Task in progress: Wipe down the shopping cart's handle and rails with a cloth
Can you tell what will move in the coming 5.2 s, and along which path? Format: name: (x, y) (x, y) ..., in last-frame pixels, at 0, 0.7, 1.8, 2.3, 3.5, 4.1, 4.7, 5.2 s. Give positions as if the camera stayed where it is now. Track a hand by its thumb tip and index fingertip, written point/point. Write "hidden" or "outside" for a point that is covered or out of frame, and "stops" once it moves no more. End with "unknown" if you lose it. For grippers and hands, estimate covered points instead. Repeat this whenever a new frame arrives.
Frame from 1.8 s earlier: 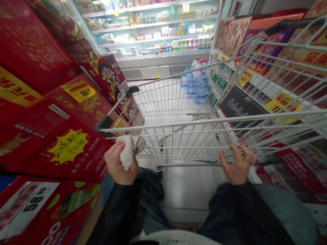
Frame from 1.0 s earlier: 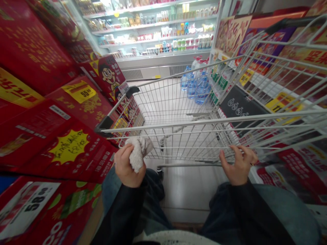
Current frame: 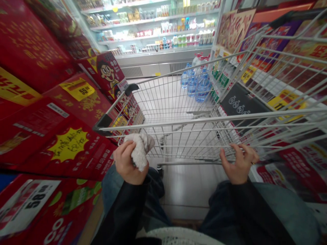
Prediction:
white fluffy cloth: (141, 148) (149, 154) (150, 151) (154, 150) (168, 154) (168, 152) (181, 150) (184, 150)
left hand: (143, 154)/(137, 145) (149, 158)/(146, 149) (151, 154)/(147, 148) (155, 153)/(150, 147) (167, 158)/(164, 151) (168, 156)/(164, 150) (179, 155)/(177, 148) (181, 154)/(181, 147)

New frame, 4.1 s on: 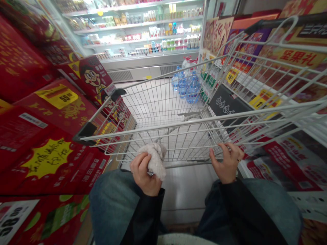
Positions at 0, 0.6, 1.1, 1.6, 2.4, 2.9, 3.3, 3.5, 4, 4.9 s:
white fluffy cloth: (156, 157) (168, 154) (171, 154) (174, 153) (182, 155) (185, 154) (189, 150) (186, 158) (192, 154) (199, 149)
left hand: (156, 162)/(151, 156) (167, 159)/(163, 153) (169, 158)/(167, 152) (172, 160)/(171, 152) (179, 162)/(182, 156) (180, 160)/(183, 154) (186, 159)/(186, 152) (181, 163)/(186, 158) (187, 160)/(191, 154) (193, 154)/(198, 150)
right hand: (213, 149)/(218, 144) (213, 149)/(219, 144) (213, 149)/(219, 144) (214, 149)/(218, 144) (214, 148)/(219, 144) (214, 148)/(219, 144) (214, 148)/(219, 144) (214, 148)/(218, 144) (215, 148)/(226, 143) (216, 146)/(226, 140)

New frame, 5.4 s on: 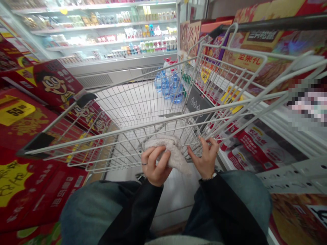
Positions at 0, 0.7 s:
white fluffy cloth: (172, 151) (179, 153)
left hand: (169, 158)/(169, 153) (171, 159)/(178, 153)
right hand: (190, 146)/(200, 137) (194, 145)/(211, 135)

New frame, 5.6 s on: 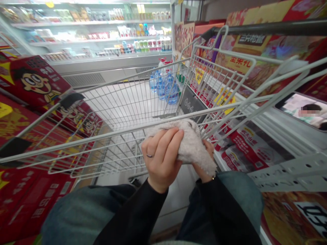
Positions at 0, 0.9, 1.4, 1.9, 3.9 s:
white fluffy cloth: (189, 142) (163, 153) (152, 151) (152, 154) (136, 169)
left hand: (176, 150)/(182, 134) (152, 161)/(158, 145) (143, 158)/(146, 145) (140, 164)/(145, 150) (123, 178)/(126, 164)
right hand: (192, 149)/(200, 141) (191, 149)/(200, 141) (190, 149)/(200, 141) (190, 149)/(199, 142) (200, 149)/(211, 141)

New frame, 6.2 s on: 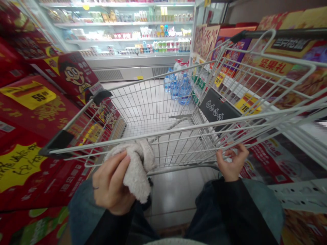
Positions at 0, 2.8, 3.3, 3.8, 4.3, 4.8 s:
white fluffy cloth: (136, 165) (90, 170) (95, 171) (75, 175) (106, 176) (97, 176)
left hand: (132, 168)/(130, 159) (103, 169)/(81, 162) (100, 171)/(83, 165) (87, 172)/(61, 169) (110, 178)/(101, 174) (99, 173)/(87, 174)

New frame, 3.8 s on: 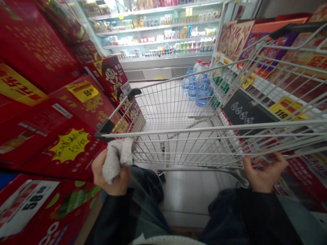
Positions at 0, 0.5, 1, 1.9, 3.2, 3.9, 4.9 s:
white fluffy cloth: (116, 157) (135, 163) (128, 162) (125, 158) (132, 157) (135, 158) (143, 156)
left hand: (124, 157)/(108, 150) (138, 166)/(132, 161) (130, 159)/(121, 159) (127, 159)/(119, 154) (135, 157)/(126, 154) (139, 159)/(131, 153) (141, 155)/(136, 150)

